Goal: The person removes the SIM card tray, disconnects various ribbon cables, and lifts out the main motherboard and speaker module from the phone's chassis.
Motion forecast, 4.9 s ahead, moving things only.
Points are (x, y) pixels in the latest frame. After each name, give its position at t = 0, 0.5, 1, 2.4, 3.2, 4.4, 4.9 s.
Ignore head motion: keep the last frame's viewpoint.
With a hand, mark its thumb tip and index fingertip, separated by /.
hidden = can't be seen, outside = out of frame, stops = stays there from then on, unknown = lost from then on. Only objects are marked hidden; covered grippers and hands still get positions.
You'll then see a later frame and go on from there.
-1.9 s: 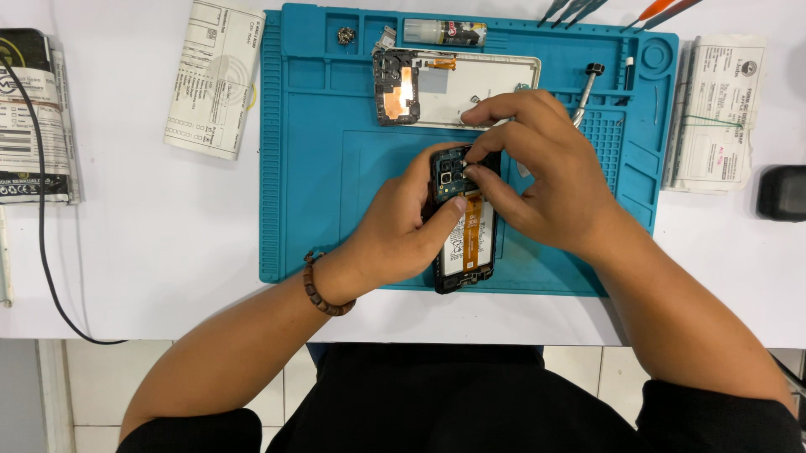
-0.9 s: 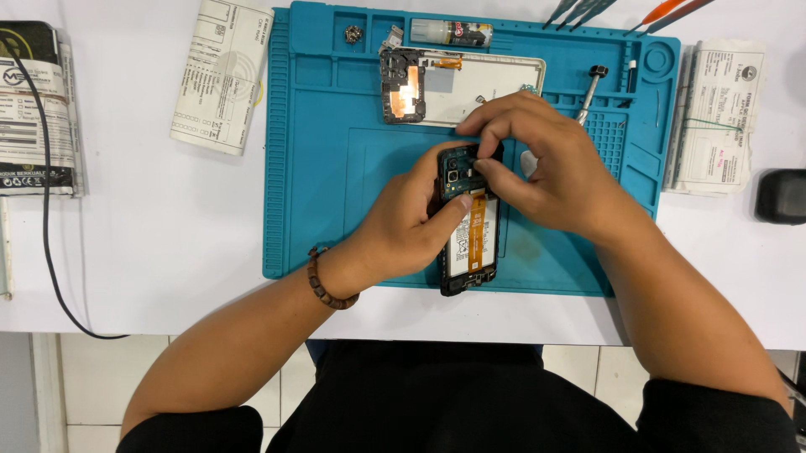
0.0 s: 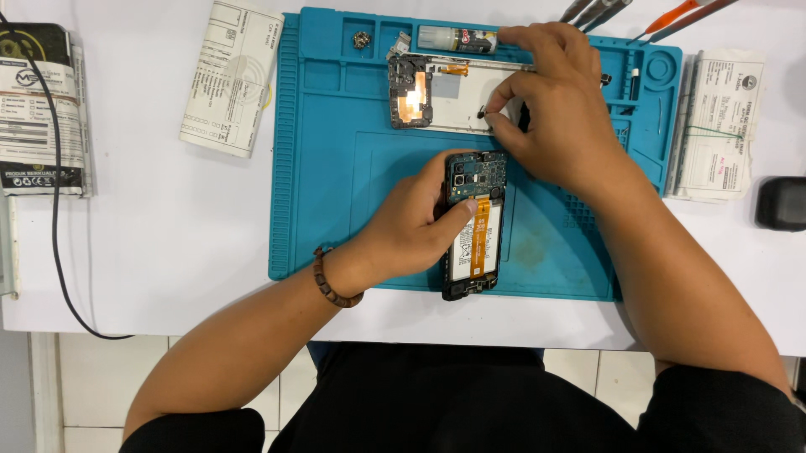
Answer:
black phone chassis with battery: (474, 226) (473, 223) (471, 219) (470, 220) (471, 218) (471, 212) (473, 207)
green motherboard: (475, 175) (475, 175) (475, 175) (475, 175) (475, 175) (473, 161) (474, 158)
tiny camera module with connector: hidden hidden (469, 176) (468, 172) (488, 124) hidden hidden
right hand: (495, 117)/(498, 115) (497, 151)/(495, 148) (473, 179)/(480, 175) (473, 178)/(478, 174) (494, 125)/(499, 123) (495, 165)/(490, 142) (496, 158)/(483, 137)

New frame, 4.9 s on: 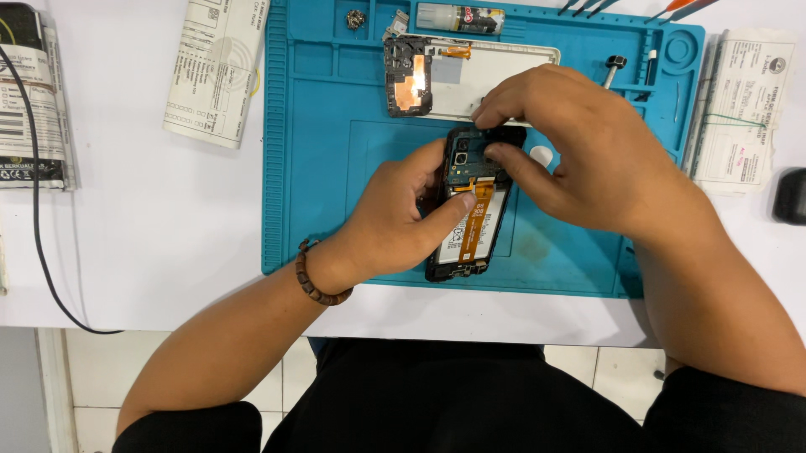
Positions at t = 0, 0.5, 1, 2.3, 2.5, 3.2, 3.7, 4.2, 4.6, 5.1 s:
black phone chassis with battery: (474, 204) (471, 195) (469, 193) (476, 196) (476, 196) (476, 199) (477, 183) stops
green motherboard: (474, 155) (478, 146) (471, 142) (481, 145) (481, 146) (476, 151) (487, 137) (487, 140) (493, 143) (515, 134)
left hand: (476, 202)/(485, 157) (469, 192)/(477, 149) (470, 188)/(475, 137) (475, 190)/(484, 145) (473, 193)/(483, 148) (472, 198)/(483, 161) (473, 190)/(476, 135) (476, 194)/(478, 138) (476, 192)/(478, 140) (471, 192)/(464, 120)
right hand: (498, 152)/(485, 130) (529, 143)/(521, 134) (494, 172)/(499, 163) (489, 176)/(497, 167) (479, 179)/(488, 173) (483, 186)/(489, 183) (531, 143)/(529, 137) (517, 152)/(521, 147) (522, 152)/(535, 151) (544, 138)/(560, 138)

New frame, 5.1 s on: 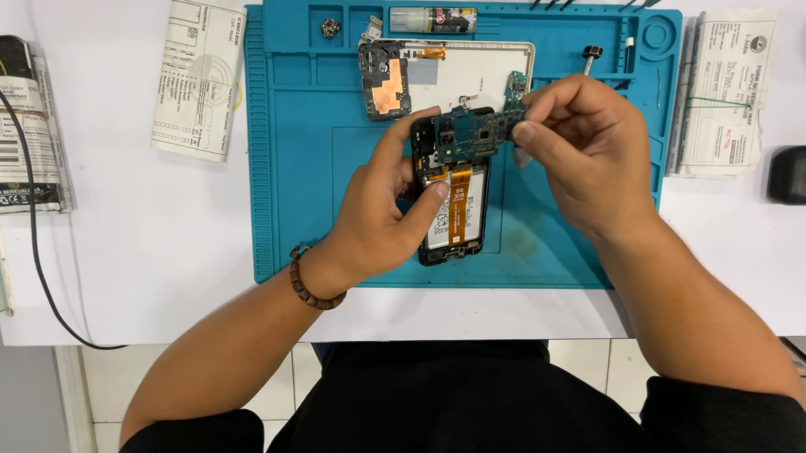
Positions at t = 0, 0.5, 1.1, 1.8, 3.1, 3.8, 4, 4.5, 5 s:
black phone chassis with battery: (452, 187) (450, 213) (442, 213) stops
green motherboard: (479, 131) (510, 99) (474, 143) (444, 154) (453, 169) (446, 160) (401, 129) (386, 117) (378, 118)
square black camera module: hidden hidden hidden hidden hidden hidden (522, 116) (482, 107) (489, 104)
left hand: (447, 191)/(436, 120) (449, 207)/(441, 151) (442, 208)/(416, 142) (434, 186)/(434, 166) (458, 204)/(452, 197) (452, 197)/(446, 190) (402, 161)/(395, 153) (391, 150)/(384, 139) (384, 151)/(380, 140)
right hand: (516, 133)/(532, 132) (552, 110)/(556, 98) (519, 160)/(519, 166) (468, 209)/(469, 197) (460, 179)/(469, 175) (471, 171)/(480, 172) (528, 117)/(540, 119) (487, 120)/(490, 103) (499, 114)/(498, 108)

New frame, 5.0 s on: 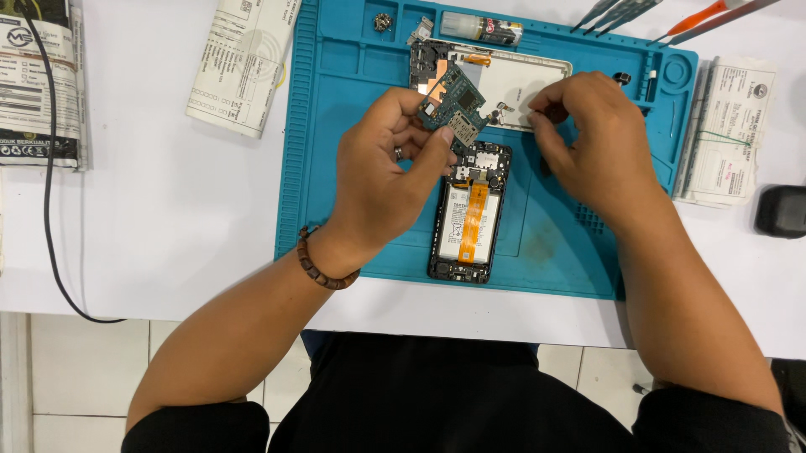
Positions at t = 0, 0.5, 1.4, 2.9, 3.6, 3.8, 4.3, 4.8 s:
green motherboard: (452, 107) (451, 110) (450, 110) (405, 148) (413, 134) stops
square black camera module: (531, 113) (532, 112) (524, 106) (547, 107) (563, 113) (559, 111) (549, 116) (556, 116)
left hand: (450, 140)/(445, 130) (449, 140)/(445, 135) (449, 137)/(441, 137) (395, 174)/(391, 126) (560, 123)/(546, 133) (547, 120)/(536, 132) (542, 130)/(537, 122) (539, 114)/(526, 128)
right hand: (539, 123)/(540, 118) (541, 117)/(538, 113) (529, 122)/(529, 113) (552, 120)/(548, 127) (558, 129)/(568, 153) (565, 130)/(571, 150) (557, 136)/(566, 139) (568, 134)/(566, 131)

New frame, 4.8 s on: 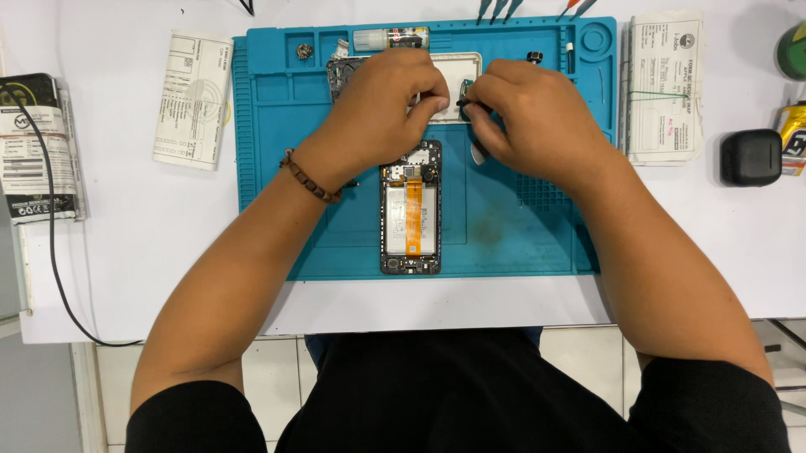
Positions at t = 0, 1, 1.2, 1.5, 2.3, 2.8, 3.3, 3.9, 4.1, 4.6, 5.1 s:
square black camera module: (462, 103) (463, 98) (463, 98) (464, 97) (470, 89) (534, 31) (522, 39) (510, 48) (508, 50) (514, 47) (536, 27)
left hand: (445, 104)/(436, 119) (424, 128)/(416, 142) (425, 130)/(423, 142) (440, 116)/(423, 126) (427, 99)/(410, 109) (481, 88)/(473, 102) (505, 103)/(491, 103) (423, 121)/(416, 111) (425, 116)/(415, 115) (423, 106)/(416, 113) (509, 92)/(497, 104)
right hand: (476, 117)/(476, 114) (476, 114)/(482, 112) (476, 114)/(482, 111) (476, 111)/(485, 110) (486, 104)/(492, 101) (546, 46)/(552, 60) (535, 55)/(539, 63) (519, 62)/(526, 69) (518, 63)/(522, 68) (524, 59)/(528, 64) (549, 44)/(552, 57)

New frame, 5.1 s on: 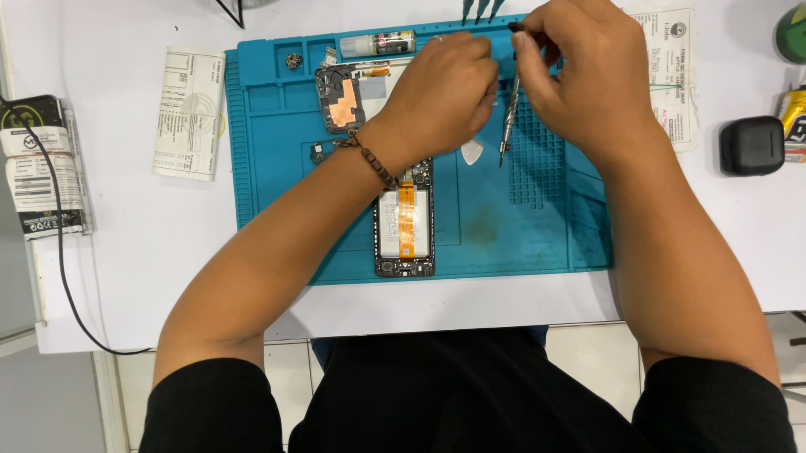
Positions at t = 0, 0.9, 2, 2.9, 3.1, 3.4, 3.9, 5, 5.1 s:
green motherboard: (322, 152) (322, 152) (322, 152) (322, 152) (322, 152) (322, 152) (322, 164) (413, 153) (413, 155)
square black camera module: (515, 26) (501, 38) (501, 41) (496, 59) (492, 55) (490, 58) (478, 65) stops
left hand: (495, 91)/(484, 104) (414, 121)/(408, 117) (418, 108)/(415, 101) (498, 102)/(485, 106) (447, 100)/(454, 96) (331, 174)/(325, 129) (334, 199)/(318, 134) (388, 165)/(389, 163) (384, 166)/(385, 168)
right hand: (529, 42)/(532, 55) (511, 52)/(517, 62) (511, 54)/(518, 59) (506, 64)/(521, 69) (498, 59)/(513, 62) (503, 62)/(508, 62) (507, 54)/(503, 46) (417, 154)/(413, 157) (418, 156)/(412, 160)

